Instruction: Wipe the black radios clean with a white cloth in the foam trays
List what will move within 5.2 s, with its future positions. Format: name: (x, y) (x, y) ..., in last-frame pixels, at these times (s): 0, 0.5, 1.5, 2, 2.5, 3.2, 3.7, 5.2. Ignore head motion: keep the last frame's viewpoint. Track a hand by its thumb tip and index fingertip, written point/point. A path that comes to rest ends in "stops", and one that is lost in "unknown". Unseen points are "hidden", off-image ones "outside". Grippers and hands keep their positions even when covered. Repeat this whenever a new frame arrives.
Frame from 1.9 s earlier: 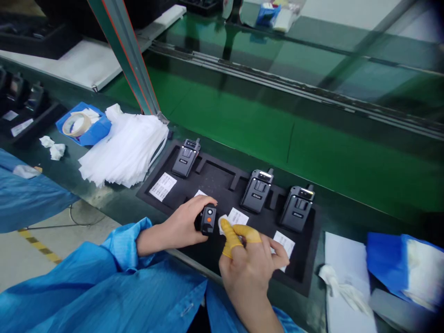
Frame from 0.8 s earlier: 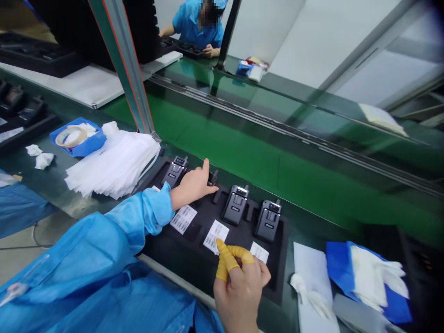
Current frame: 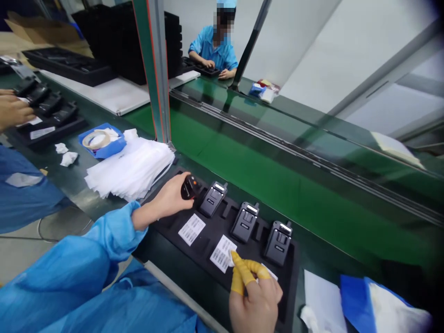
black radio with orange button: (189, 188) (178, 226) (179, 222) (178, 219) (178, 221) (178, 218) (180, 220) (175, 220)
small white wiping cloth: (232, 254) (192, 224) (184, 219) (194, 227) (185, 218) (190, 216) (189, 221) (184, 217)
left hand: (190, 200)/(192, 179) (180, 243)/(193, 219) (185, 242)/(192, 216) (179, 239)/(191, 215) (181, 239)/(192, 215) (179, 239)/(190, 215) (191, 240)/(193, 217) (187, 240)/(190, 216)
right hand: (240, 272)/(235, 265) (204, 237)/(192, 226) (196, 234)/(182, 226) (212, 238)/(196, 231) (202, 232)/(186, 229) (207, 229)/(192, 222) (199, 235)/(189, 235) (197, 230)/(186, 223)

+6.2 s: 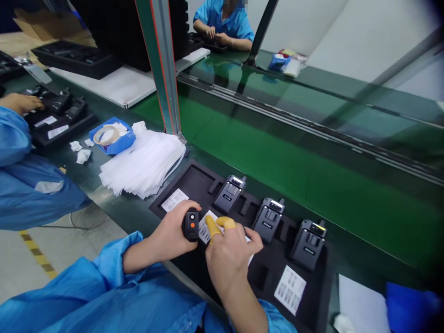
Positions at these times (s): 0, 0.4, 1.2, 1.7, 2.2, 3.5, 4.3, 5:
black radio with orange button: (191, 224) (192, 229) (197, 234) (194, 232) (197, 228) (191, 228) (192, 229) hidden
small white wiping cloth: (209, 219) (195, 215) (202, 217) (195, 219) (208, 224) (195, 215) (219, 250) (375, 307)
left hand: (192, 236)/(201, 211) (201, 239)/(203, 216) (200, 243)/(209, 221) (199, 242)/(206, 214) (197, 242)/(207, 216) (202, 241)/(207, 216) (189, 244)/(202, 217) unknown
right hand: (224, 233)/(211, 229) (216, 231)/(200, 219) (223, 233)/(205, 227) (217, 235)/(200, 231) (226, 242)/(211, 235) (218, 235)/(202, 227) (233, 272)/(225, 273) outside/(389, 326)

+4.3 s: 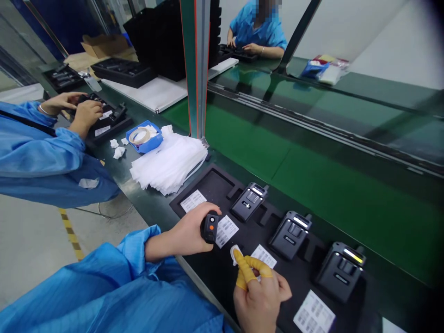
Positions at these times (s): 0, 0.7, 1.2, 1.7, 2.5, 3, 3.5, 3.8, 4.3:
small white wiping cloth: (235, 253) outside (328, 285) (258, 234) (229, 221) (221, 218) (239, 229) (216, 212) (238, 239)
right hand: (248, 277)/(240, 277) outside unknown

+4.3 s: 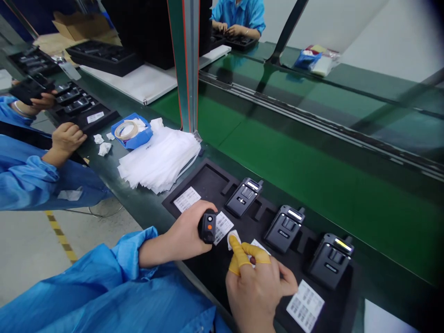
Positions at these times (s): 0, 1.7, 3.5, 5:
black radio with orange button: (208, 226) (214, 174) stops
small white wiping cloth: (233, 239) (256, 269) (249, 192) (222, 162)
left hand: (204, 239)/(217, 214) (211, 192)/(210, 165) (207, 214)/(208, 197) (206, 207)/(210, 189)
right hand: (244, 258)/(236, 267) (262, 282)/(256, 275) (261, 199)/(257, 196) (230, 169)/(223, 168)

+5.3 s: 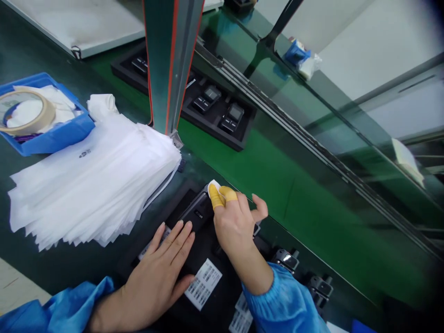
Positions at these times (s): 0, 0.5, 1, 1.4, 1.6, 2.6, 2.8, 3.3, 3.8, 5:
small white wiping cloth: (213, 187) (213, 188) (234, 199) (225, 200) (229, 194) (227, 198) (215, 187) (234, 208) (206, 219) (238, 238)
right hand: (226, 205)/(215, 199) (224, 203)/(216, 199) (239, 217)/(229, 214) (239, 217)/(228, 216) (238, 211)/(228, 210) (237, 214)/(226, 217) (227, 203)/(217, 201) (244, 227)/(234, 229) (213, 236)/(206, 234) (246, 259)/(234, 252)

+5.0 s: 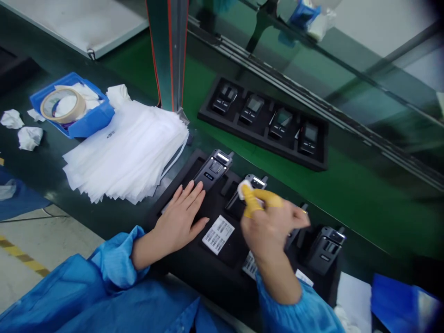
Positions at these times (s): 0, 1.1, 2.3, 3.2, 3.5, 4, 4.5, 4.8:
small white wiping cloth: (244, 189) (268, 186) (273, 184) (267, 225) (264, 226) stops
left hand: (207, 217)/(209, 193) (253, 245)/(256, 219) (251, 245)/(256, 219) (247, 244)/(256, 220) (247, 245)/(258, 221) (248, 246)/(258, 221) (250, 244)/(254, 225) (248, 244)/(253, 224)
right hand: (252, 204)/(242, 201) (278, 198)/(264, 194) (286, 199)/(273, 198) (279, 245)/(270, 252) (275, 246)/(264, 243) (274, 246)/(265, 245) (272, 243)/(264, 237) (274, 245)/(265, 242)

